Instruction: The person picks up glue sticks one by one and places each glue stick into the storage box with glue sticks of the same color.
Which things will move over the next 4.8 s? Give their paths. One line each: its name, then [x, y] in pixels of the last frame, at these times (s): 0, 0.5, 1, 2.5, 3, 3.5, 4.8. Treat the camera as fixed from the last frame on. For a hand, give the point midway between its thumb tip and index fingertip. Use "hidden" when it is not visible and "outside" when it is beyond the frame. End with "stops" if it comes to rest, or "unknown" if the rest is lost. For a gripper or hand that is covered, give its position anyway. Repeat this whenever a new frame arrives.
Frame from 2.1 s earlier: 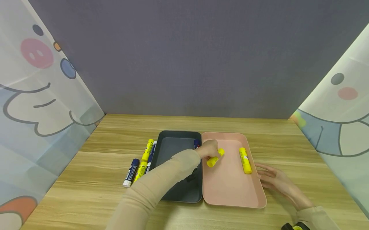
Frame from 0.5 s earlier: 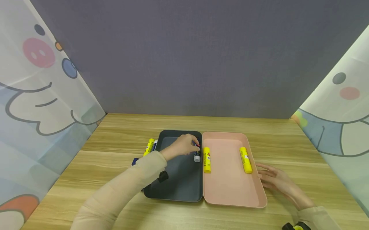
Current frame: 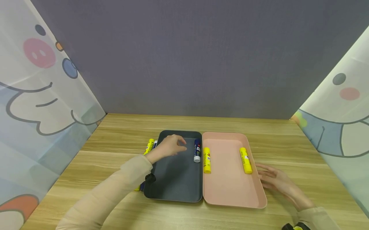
left hand: [185, 149] [173, 149] [159, 149] [127, 165] [126, 169] stops

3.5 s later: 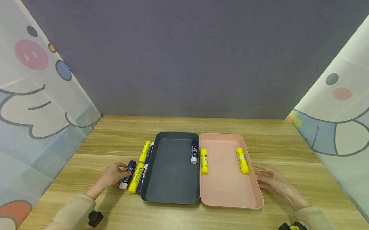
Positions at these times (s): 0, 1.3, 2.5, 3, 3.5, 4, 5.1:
blue glue stick: [128, 174] [127, 171] [133, 161] [143, 154] [154, 151] [164, 149] [180, 151]
left hand: [123, 174] [122, 171] [129, 160] [141, 153] [153, 148] [163, 147] [180, 150]

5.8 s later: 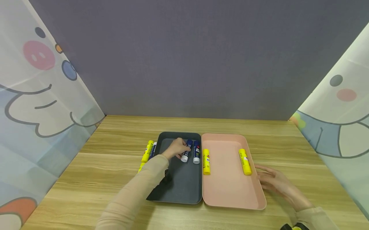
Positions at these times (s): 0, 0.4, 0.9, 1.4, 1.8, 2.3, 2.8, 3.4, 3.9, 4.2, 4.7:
left hand: [188, 152] [188, 152] [187, 149] [184, 148] [181, 147] [174, 146] [164, 145] [154, 146] [146, 150] [143, 154] [138, 162]

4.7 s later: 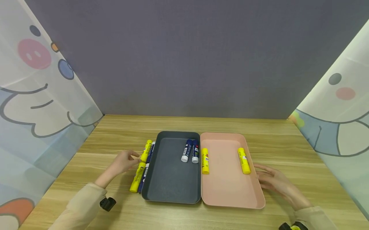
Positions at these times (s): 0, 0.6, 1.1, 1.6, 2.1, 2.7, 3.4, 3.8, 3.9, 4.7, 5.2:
yellow glue stick: [138, 177] [138, 177] [139, 177] [138, 177] [139, 176] [137, 176] [135, 173] [135, 168] [136, 167] [145, 160] [154, 157]
left hand: [136, 162] [135, 169] [136, 173] [136, 175] [136, 174] [134, 175] [132, 171] [132, 166] [132, 165] [143, 156] [152, 153]

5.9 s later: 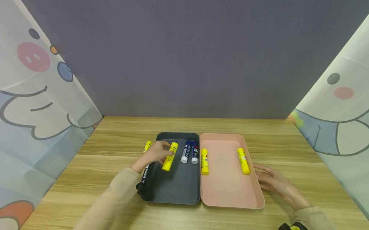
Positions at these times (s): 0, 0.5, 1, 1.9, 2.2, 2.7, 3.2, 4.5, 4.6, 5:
yellow glue stick: [170, 157] [183, 156] [197, 156] [211, 157] [212, 158] [215, 160] [216, 162] [212, 164] stops
left hand: [171, 153] [185, 151] [200, 152] [215, 157] [216, 158] [219, 157] [221, 160] [222, 157] [222, 157] [218, 158]

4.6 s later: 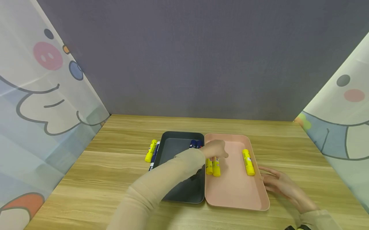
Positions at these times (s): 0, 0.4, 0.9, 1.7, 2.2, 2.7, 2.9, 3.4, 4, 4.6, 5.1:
left hand: [227, 157] [223, 158] [213, 155] [190, 152] [175, 148] [161, 147] [156, 148] [148, 150] stops

